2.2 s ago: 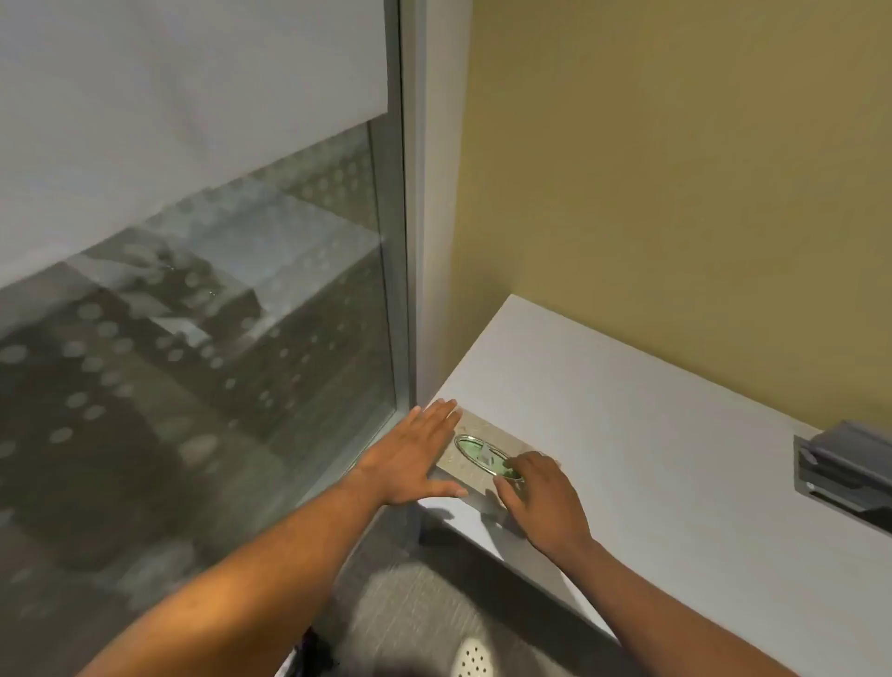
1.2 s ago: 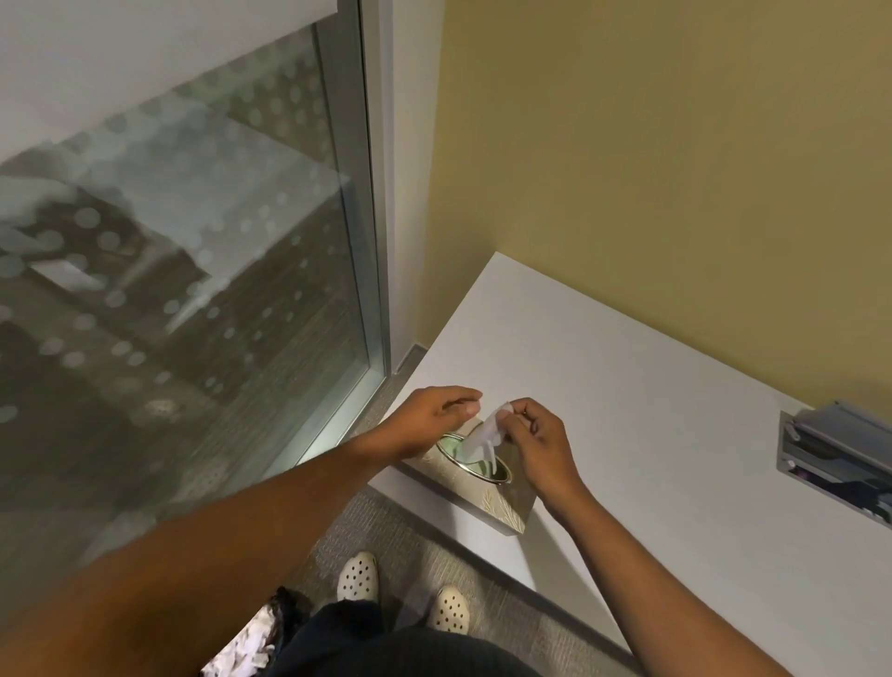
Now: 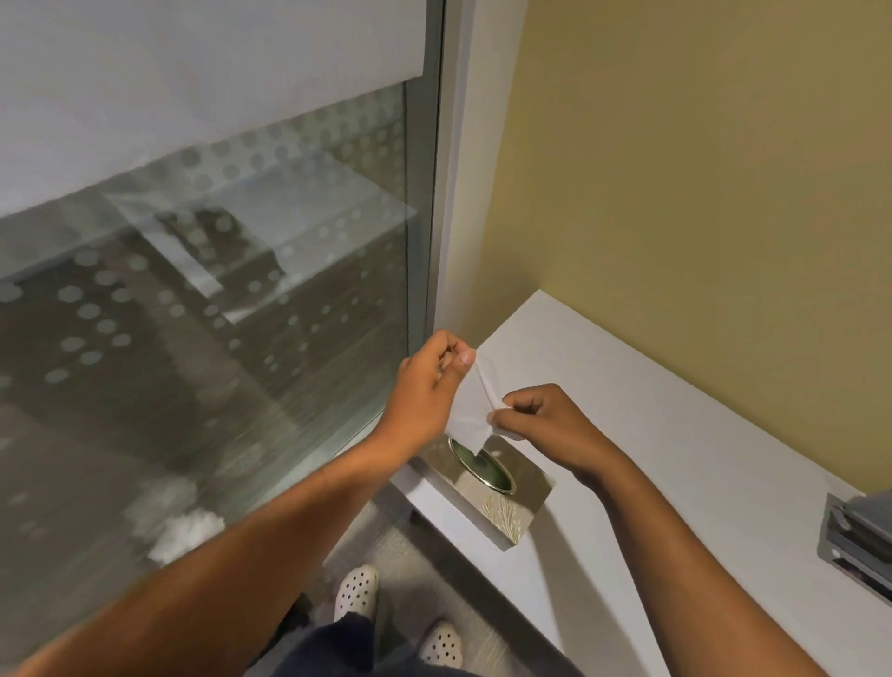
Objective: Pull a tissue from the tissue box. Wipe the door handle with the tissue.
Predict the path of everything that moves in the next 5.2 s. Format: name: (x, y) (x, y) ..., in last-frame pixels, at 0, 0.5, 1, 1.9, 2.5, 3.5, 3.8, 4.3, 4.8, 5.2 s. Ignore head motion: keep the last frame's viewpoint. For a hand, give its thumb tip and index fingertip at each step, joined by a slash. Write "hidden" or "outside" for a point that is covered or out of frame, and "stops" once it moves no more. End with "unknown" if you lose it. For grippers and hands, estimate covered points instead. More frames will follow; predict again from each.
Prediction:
white tissue: (474, 405) (372, 437) (31, 590) outside hidden outside outside hidden hidden hidden
left hand: (466, 350)/(465, 363) (331, 378)/(334, 394) outside outside unknown
right hand: (489, 413)/(503, 438) (387, 435)/(379, 423) (75, 526)/(78, 543) outside unknown

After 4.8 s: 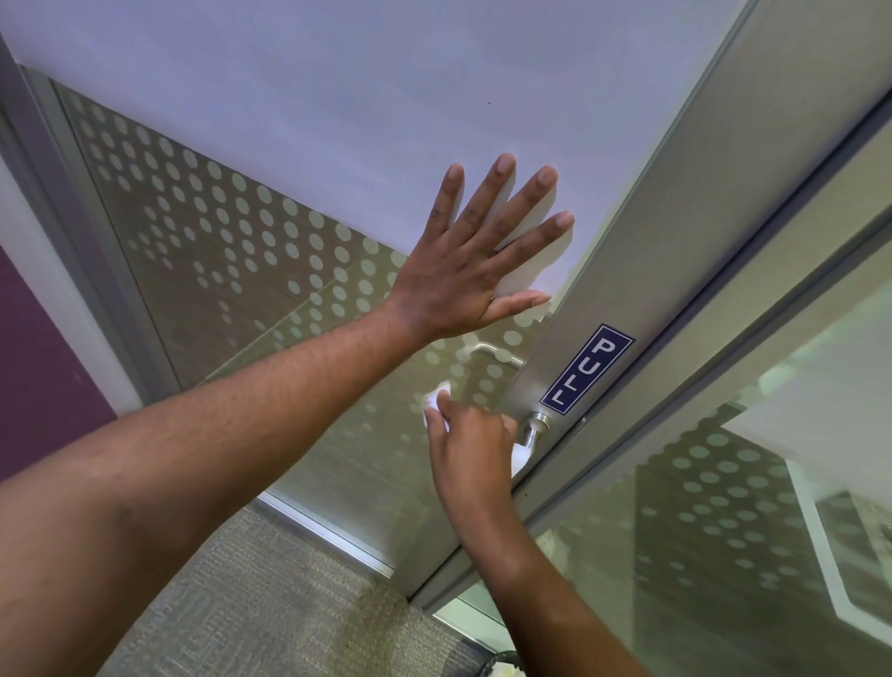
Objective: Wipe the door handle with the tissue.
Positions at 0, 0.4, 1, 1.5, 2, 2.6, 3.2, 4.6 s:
white tissue: (440, 402) (470, 429) (481, 435) (462, 427) (512, 449) (510, 452) (510, 453) (437, 409)
right hand: (435, 404)/(432, 417) (479, 451)/(474, 438) (490, 458)/(486, 440) (481, 459)/(472, 430) (536, 444)/(527, 431) (536, 445)/(540, 437) (521, 462)/(516, 442) (440, 409)/(438, 391)

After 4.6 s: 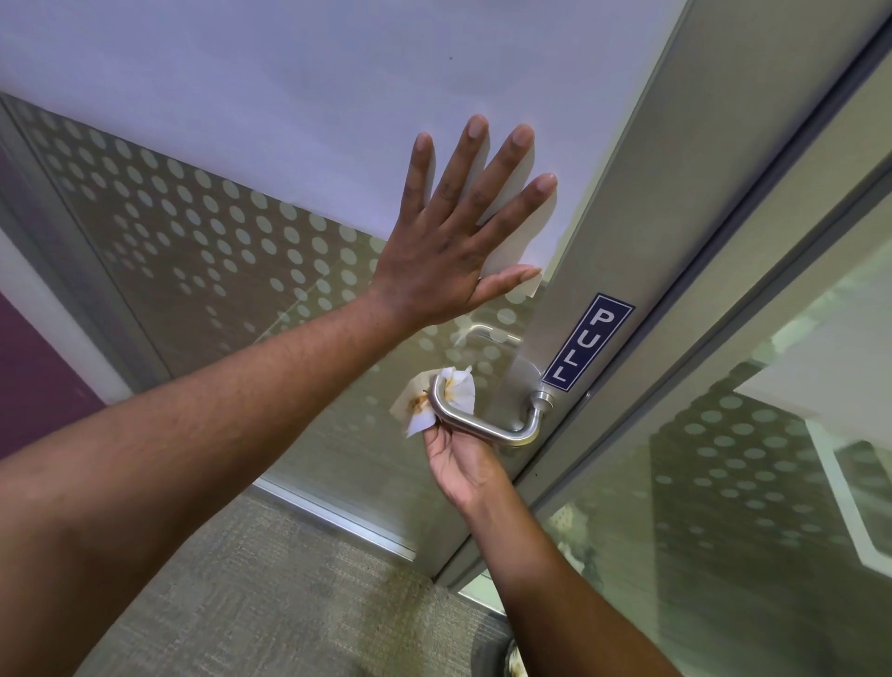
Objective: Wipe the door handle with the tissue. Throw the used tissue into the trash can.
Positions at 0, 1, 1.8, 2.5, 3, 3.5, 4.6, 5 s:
white tissue: (435, 398) (495, 446) (544, 467) outside outside outside outside (712, 675)
left hand: (534, 260)/(538, 167) (528, 255)/(530, 162) (548, 267)/(547, 172) outside outside outside outside (700, 667)/(715, 668)
right hand: (438, 397)/(435, 378) (487, 456)/(489, 430) (541, 475)/(538, 449) outside outside outside outside outside

